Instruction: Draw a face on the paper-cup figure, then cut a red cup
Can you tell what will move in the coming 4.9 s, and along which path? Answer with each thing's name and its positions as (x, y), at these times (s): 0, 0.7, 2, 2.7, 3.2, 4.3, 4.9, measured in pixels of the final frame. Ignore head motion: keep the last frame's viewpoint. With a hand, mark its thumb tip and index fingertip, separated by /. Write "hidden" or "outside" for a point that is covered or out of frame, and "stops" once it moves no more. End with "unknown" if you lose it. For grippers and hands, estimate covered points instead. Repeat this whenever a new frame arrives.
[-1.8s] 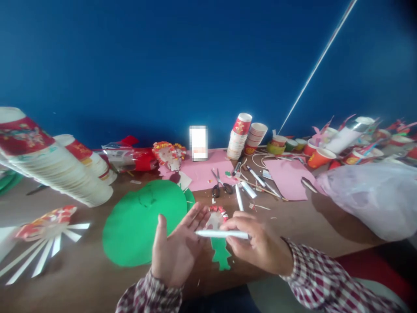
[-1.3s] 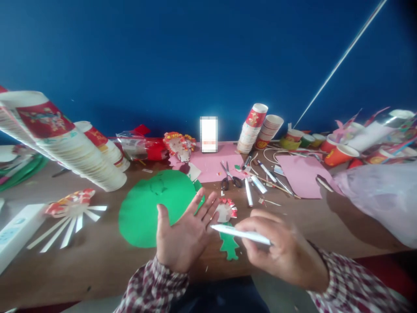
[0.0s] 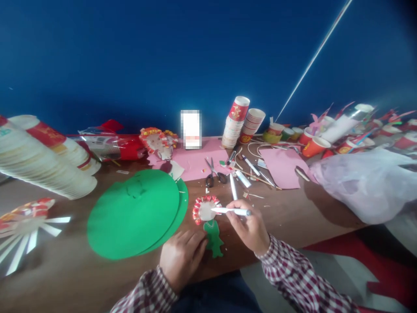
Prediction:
white pen: (231, 210) (256, 174) (247, 171) stops
white marker with purple tip: (251, 166) (251, 166) (255, 152) (231, 183) (238, 179) (233, 196) (233, 194)
left hand: (205, 244)/(208, 237) (206, 246)/(207, 240) (206, 243)/(208, 240) (214, 241)/(217, 231) (217, 239)/(216, 222) (215, 235)/(212, 220) (216, 234)/(212, 221)
right hand: (230, 212)/(229, 211) (259, 179)/(256, 173) (256, 161)/(258, 159) (230, 183)/(229, 176) (234, 182)/(232, 179) (224, 195)/(226, 197) (225, 194)/(226, 196)

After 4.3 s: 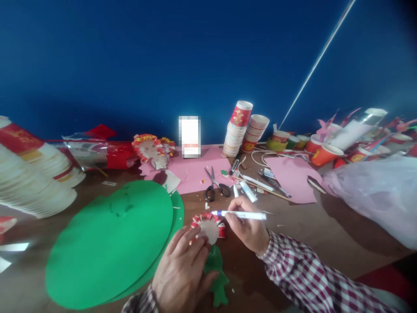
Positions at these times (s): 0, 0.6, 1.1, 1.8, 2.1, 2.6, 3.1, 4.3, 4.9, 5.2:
white marker with purple tip: (239, 215) (239, 211) (242, 209) (238, 217) (232, 218) (231, 217) (235, 213) (232, 216) stops
left hand: (217, 269)/(213, 247) (218, 268)/(213, 248) (217, 269)/(214, 237) (220, 281)/(219, 253) (219, 278)/(216, 249) (220, 277)/(217, 249) (219, 276)/(217, 249) (220, 276)/(217, 249) (222, 278)/(216, 250) (223, 279)/(217, 249)
right hand: (228, 213)/(230, 215) (228, 211)/(230, 214) (231, 208)/(233, 212) (226, 217)/(226, 220) (221, 220)/(222, 221) (219, 219)/(220, 222) (221, 217)/(220, 216) (219, 222)/(220, 222) stops

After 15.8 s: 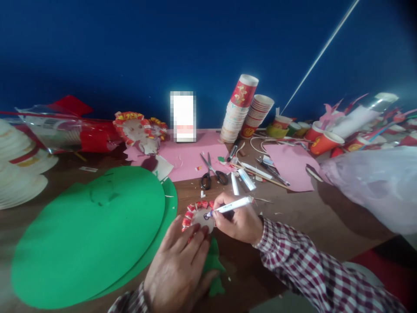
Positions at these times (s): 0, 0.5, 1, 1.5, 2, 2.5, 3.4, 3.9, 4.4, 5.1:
white marker with purple tip: (230, 207) (230, 207) (230, 206) (230, 207) (230, 207) (230, 206) (233, 211) (233, 210) (228, 215) (226, 213)
left hand: (217, 265)/(212, 240) (217, 266)/(212, 240) (219, 268)/(212, 239) (219, 268)/(212, 239) (220, 267)/(212, 239) (220, 267)/(212, 239) (220, 273)/(214, 244) (221, 290)/(218, 251) (220, 279)/(214, 244) (222, 278)/(213, 242)

